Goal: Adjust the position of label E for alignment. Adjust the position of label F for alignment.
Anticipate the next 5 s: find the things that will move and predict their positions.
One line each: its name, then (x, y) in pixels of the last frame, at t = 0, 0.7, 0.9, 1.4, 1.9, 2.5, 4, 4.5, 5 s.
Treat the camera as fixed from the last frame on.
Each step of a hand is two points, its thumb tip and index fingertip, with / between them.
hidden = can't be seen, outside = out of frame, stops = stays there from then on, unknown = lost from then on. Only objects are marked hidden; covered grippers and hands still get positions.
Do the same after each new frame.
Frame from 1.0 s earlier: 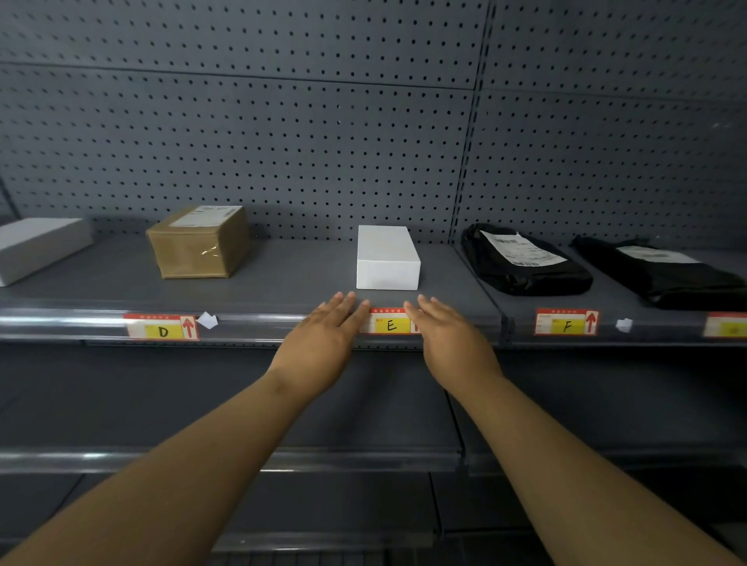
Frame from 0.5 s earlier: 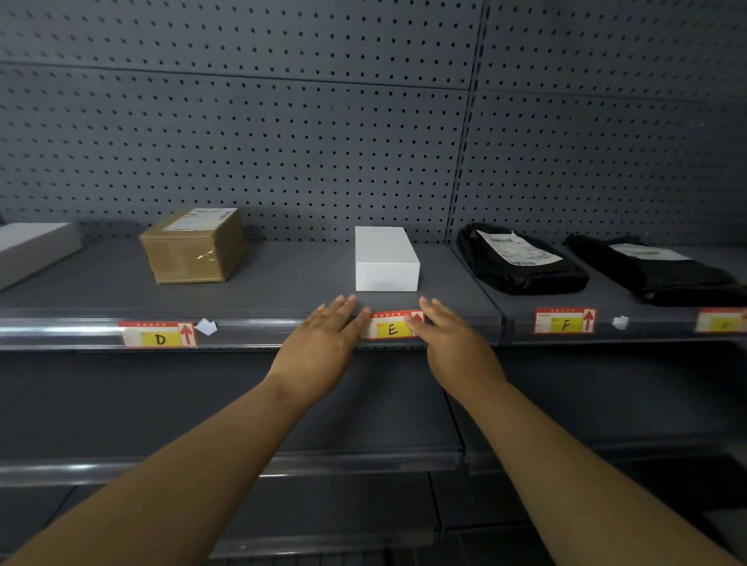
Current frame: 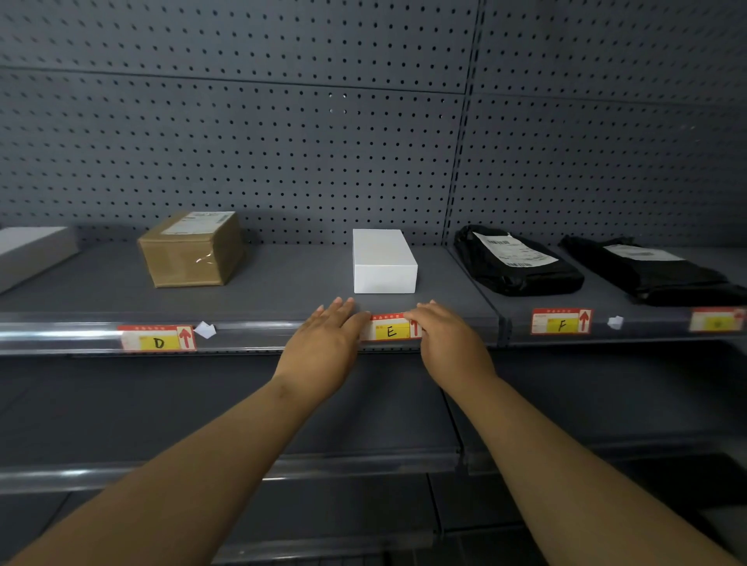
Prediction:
red and yellow label F: (561, 322) (561, 322) (561, 322) (561, 322) (561, 322) (563, 320) (557, 331) (554, 332) (549, 334)
left hand: (359, 329)/(372, 297) (353, 333)/(370, 306) (350, 336)/(369, 310) (355, 334)/(372, 307) (403, 338)/(412, 303) (534, 317)/(537, 283) (533, 327)/(534, 313) (533, 327)/(530, 314) (612, 313)/(614, 281)
right hand: (432, 331)/(407, 311) (433, 331)/(408, 313) (434, 333)/(408, 313) (433, 331)/(408, 313) (475, 306)/(457, 283) (585, 309)/(553, 295) (594, 322)/(564, 315) (597, 322)/(571, 321) (693, 294)/(659, 275)

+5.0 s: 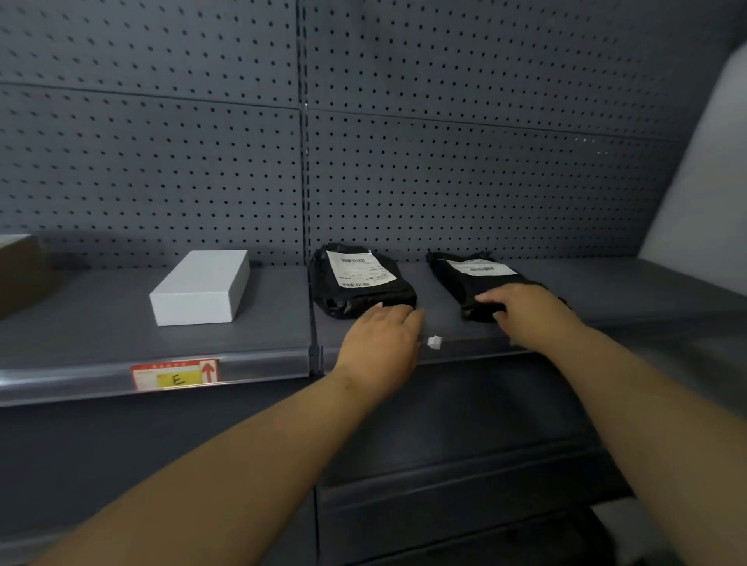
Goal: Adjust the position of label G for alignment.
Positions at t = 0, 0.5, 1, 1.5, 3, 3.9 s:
left hand: (415, 335)/(421, 302) (496, 340)/(504, 305) (506, 336)/(515, 315) (506, 339)/(514, 321) (505, 339)/(511, 328) (503, 342)/(510, 327)
right hand: (496, 311)/(474, 292) (551, 351)/(544, 324) (560, 341)/(554, 311) (571, 345)/(557, 319) (562, 346)/(547, 331) (555, 340)/(552, 325)

